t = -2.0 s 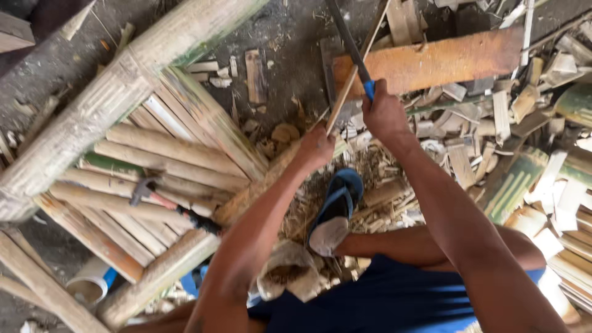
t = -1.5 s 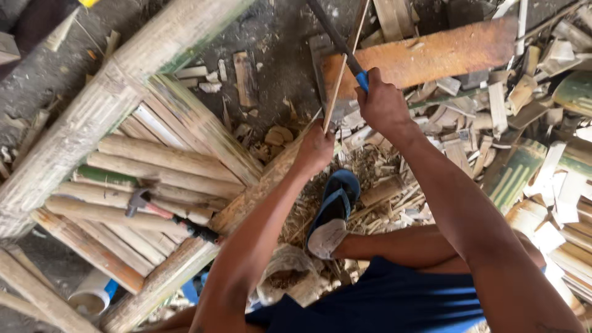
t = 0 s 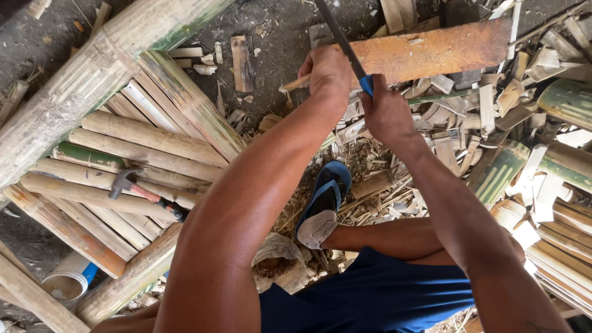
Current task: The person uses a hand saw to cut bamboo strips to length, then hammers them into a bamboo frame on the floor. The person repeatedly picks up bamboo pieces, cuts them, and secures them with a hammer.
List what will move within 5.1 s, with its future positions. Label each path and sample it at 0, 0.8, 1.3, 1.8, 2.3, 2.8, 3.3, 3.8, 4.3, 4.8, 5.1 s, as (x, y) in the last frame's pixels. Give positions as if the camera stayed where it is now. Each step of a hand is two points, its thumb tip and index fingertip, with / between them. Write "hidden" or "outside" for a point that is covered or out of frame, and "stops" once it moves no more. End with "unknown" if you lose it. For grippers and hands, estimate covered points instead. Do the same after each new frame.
blue-handled machete: (344, 44) (355, 43) (349, 48) (348, 47) (357, 49) (349, 69) (374, 86) stops
claw hammer with red and black handle: (151, 196) (151, 196) (151, 196) (151, 196) (151, 196) (151, 196) (151, 196) (151, 196) (151, 196) (151, 196) (134, 224)
long pale bamboo strip: (305, 81) (301, 81) (301, 80) (300, 75) (301, 81) (224, 85) (172, 112) (155, 105) (152, 107) (153, 101) (153, 101)
left hand: (314, 82)/(309, 76) (309, 80)/(305, 73) (317, 84)/(310, 77) (312, 80)/(304, 77) (307, 79)/(313, 64) (207, 88)/(214, 81) (148, 115)/(144, 89) (113, 117)/(82, 101) (110, 118)/(79, 106) (73, 183)/(50, 170) (56, 283)/(63, 281)
right hand: (365, 96)/(374, 88) (363, 90)/(372, 88) (360, 90)/(370, 81) (359, 93)/(372, 89) (363, 98)/(375, 88) (350, 126)/(367, 104) (186, 135)/(177, 107) (180, 129)/(175, 113) (182, 128)/(168, 115) (165, 182)/(159, 159) (154, 234)/(142, 217)

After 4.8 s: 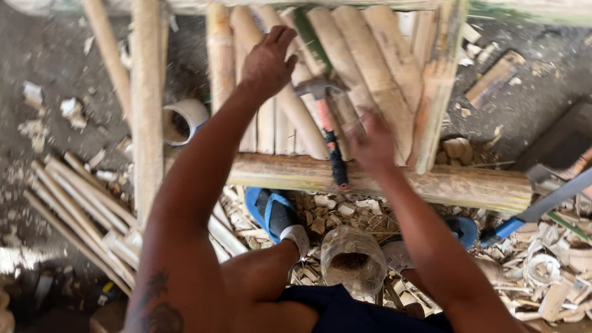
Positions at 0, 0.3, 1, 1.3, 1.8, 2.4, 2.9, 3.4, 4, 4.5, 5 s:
claw hammer with red and black handle: (328, 128) (290, 133) (282, 136) (286, 137) (397, 143) (472, 173) (452, 147) (474, 163) (487, 132) (440, 79) (437, 59)
left hand: (295, 58)/(293, 31) (183, 118)/(185, 120) (182, 129)/(182, 126) (199, 120)/(199, 122) (364, 153)/(362, 155) (428, 102)/(430, 103) (425, 103)/(426, 103) (399, 101)/(434, 70) (423, 115)/(447, 90) (388, 69)/(389, 68) (398, 12)/(396, 2)
right hand: (353, 126)/(369, 104) (292, 154)/(299, 133) (287, 156)/(290, 139) (281, 156)/(290, 143) (372, 156)/(375, 157) (450, 184)/(457, 185) (447, 170)/(459, 167) (461, 158)/(472, 149) (463, 139)/(468, 145) (433, 101)/(448, 70) (429, 86)/(448, 52)

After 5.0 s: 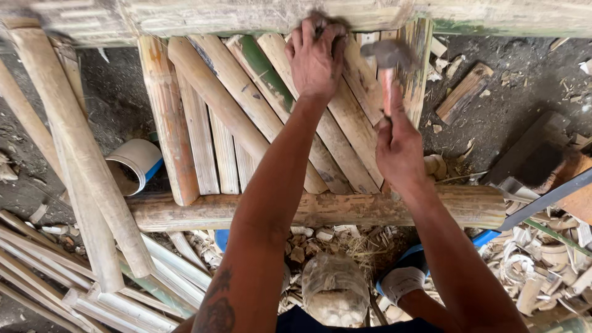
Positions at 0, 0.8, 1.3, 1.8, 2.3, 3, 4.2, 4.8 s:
blue-handled machete: (536, 205) (536, 205) (536, 205) (536, 205) (536, 205) (536, 205) (536, 205) (502, 206)
claw hammer with red and black handle: (388, 97) (406, 82) (376, 68) (398, 108) (358, 160) stops
short flat bamboo strip: hidden hidden hidden hidden hidden outside outside (497, 195)
left hand: (343, 43)/(340, 32) (337, 63)/(332, 30) (334, 69)/(328, 36) (334, 60)/(340, 35) (521, 165)/(531, 159) outside outside (500, 228)/(497, 208)
right hand: (384, 123)/(399, 89) (392, 107)/(413, 76) (376, 112)/(386, 74) (403, 124)/(403, 106) (573, 178)/(578, 169) outside outside (480, 246)/(506, 244)

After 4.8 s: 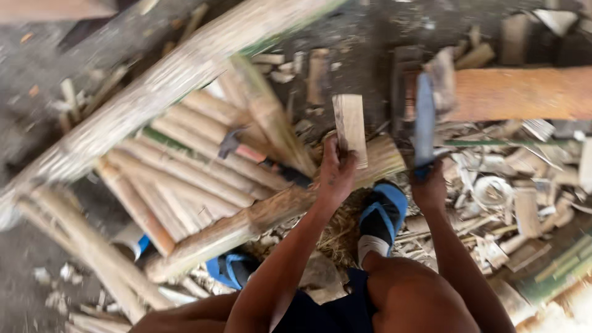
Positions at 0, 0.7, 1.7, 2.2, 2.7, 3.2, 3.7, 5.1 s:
blue-handled machete: (424, 130) (484, 125) (468, 93) (435, 83) (277, 70) (284, 72) (300, 96) (286, 147)
short flat bamboo strip: (350, 130) (429, 129) (424, 126) (387, 121) (244, 94) (252, 95) stops
left hand: (354, 153)/(348, 139) (419, 147)/(408, 138) (410, 147)/(402, 137) (377, 138)/(364, 122) (248, 108)/(251, 110) (244, 108)/(242, 85) (243, 109)/(244, 86) (239, 106)/(241, 78)
right hand: (410, 172)/(431, 159) (467, 186)/(484, 175) (461, 148)/(473, 140) (418, 147)/(429, 143) (259, 108)/(265, 104) (257, 111)/(267, 112) (296, 133)/(295, 120) (295, 197)/(303, 185)

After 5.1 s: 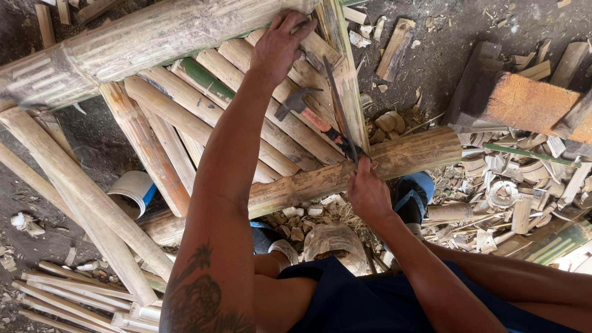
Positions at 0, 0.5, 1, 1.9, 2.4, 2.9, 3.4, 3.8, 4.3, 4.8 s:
blue-handled machete: (340, 116) (553, 120) (591, 105) (564, 83) outside outside outside outside (555, 90) (560, 90)
short flat bamboo strip: (320, 51) (372, 44) (528, 100) (542, 107) (544, 98) (551, 96) (545, 98) (548, 94) (531, 99) (523, 97)
left hand: (300, 56)/(315, 21) (348, 57)/(358, 35) (508, 93)/(510, 87) (522, 97)/(536, 82) (516, 98)/(517, 92) (519, 96)/(522, 88) (515, 98)/(519, 90) (519, 93)/(528, 78) (513, 90)/(519, 77) (506, 87)/(515, 75)
right hand: (352, 174)/(361, 162) (529, 149)/(570, 101) (551, 161)/(575, 149) (539, 136)/(556, 133) (584, 151)/outside outside outside (567, 143)/(582, 134) (540, 140)/(553, 136) (539, 138)/(554, 133)

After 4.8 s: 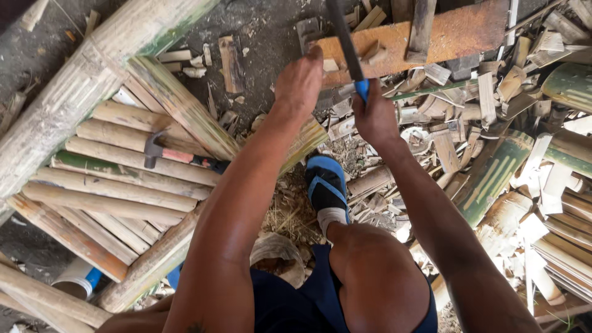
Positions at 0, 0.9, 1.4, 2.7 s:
blue-handled machete: (349, 48) (348, 50) (337, 101) (337, 101)
short flat bamboo strip: (327, 66) (330, 63) (179, 95) (123, 104)
left hand: (306, 65)/(310, 51) (331, 67)/(310, 54) (163, 95)/(152, 85) (122, 118)/(93, 103)
right hand: (360, 93)/(370, 83) (348, 100)/(356, 94) (273, 101)/(268, 87) (147, 119)/(139, 101)

